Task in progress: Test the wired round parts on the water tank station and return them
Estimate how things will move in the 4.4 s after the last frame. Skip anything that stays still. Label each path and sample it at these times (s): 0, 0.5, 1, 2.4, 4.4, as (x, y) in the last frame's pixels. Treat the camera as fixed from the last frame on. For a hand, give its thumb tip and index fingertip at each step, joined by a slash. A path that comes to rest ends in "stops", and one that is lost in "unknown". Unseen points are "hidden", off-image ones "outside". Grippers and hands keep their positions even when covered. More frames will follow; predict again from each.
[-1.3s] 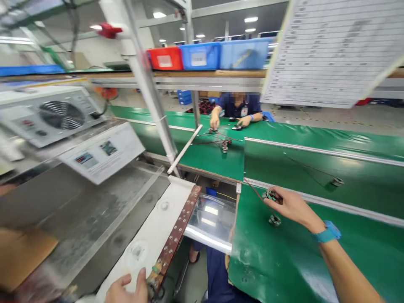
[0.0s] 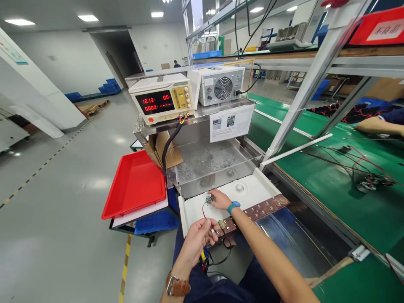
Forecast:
left hand: (213, 220)/(217, 225) (216, 215)/(215, 215) (222, 215)/(218, 213) (220, 217)/(218, 214) (222, 207)/(218, 205)
right hand: (212, 202)/(208, 195) (208, 204)/(208, 198) (209, 203)/(208, 198) (208, 203)/(207, 198) outside

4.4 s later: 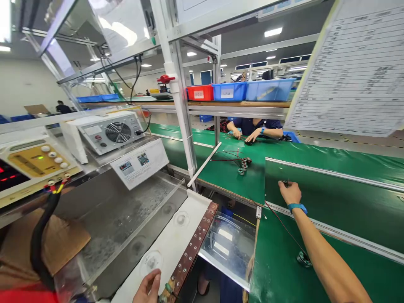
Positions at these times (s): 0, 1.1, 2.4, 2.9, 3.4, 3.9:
round part with red and black wires: (287, 184) (149, 265) (147, 265) stops
left hand: (162, 267)/(159, 266) outside (161, 280)/(161, 286) (161, 276)/(161, 283) (161, 276)/(159, 284) (160, 277)/(159, 286)
right hand: (278, 181)/(284, 182) (146, 276)/(149, 262) stops

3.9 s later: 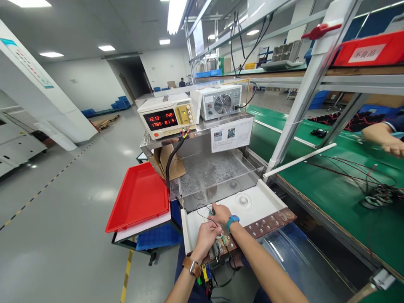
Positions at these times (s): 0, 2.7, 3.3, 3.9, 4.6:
round part with red and black wires: hidden outside (216, 208) (212, 211) (211, 212)
right hand: (210, 218)/(213, 210) outside (216, 213)/(213, 206) (209, 215)/(212, 210) (210, 219)/(213, 211)

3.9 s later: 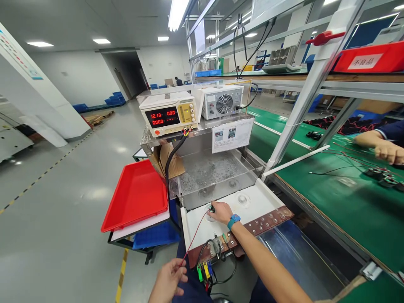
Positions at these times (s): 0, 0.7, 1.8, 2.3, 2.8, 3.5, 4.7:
left hand: (188, 263)/(186, 264) (219, 232)/(222, 241) (227, 227)/(224, 226) stops

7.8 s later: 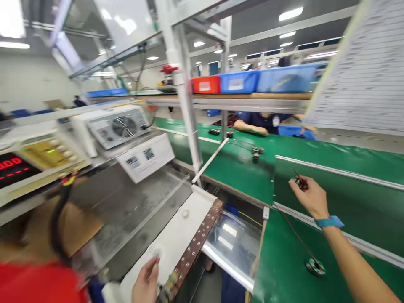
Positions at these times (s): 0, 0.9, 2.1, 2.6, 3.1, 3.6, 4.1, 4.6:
round part with red and black wires: (302, 183) (146, 265) (152, 257) (153, 256) (155, 254) (152, 255) (152, 255) (151, 260)
right hand: (291, 184)/(295, 180) (145, 271)/(154, 252) (154, 264)/(155, 252) (154, 264)/(155, 252) (153, 264)/(155, 251) (153, 264)/(155, 252) (154, 264)/(155, 252) (154, 265)/(153, 256)

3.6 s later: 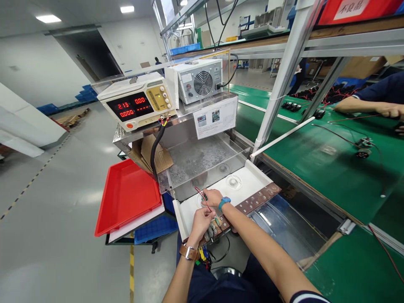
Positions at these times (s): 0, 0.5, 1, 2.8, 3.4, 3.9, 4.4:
round part with red and black wires: (205, 196) (204, 196) (203, 199) (346, 164) hidden hidden hidden
round part with red and black wires: hidden hidden hidden outside outside outside (208, 199)
right hand: (203, 202)/(204, 195) (203, 202)/(204, 195) (203, 203)/(203, 197) (339, 162)/(348, 164) outside outside (204, 203)/(204, 197)

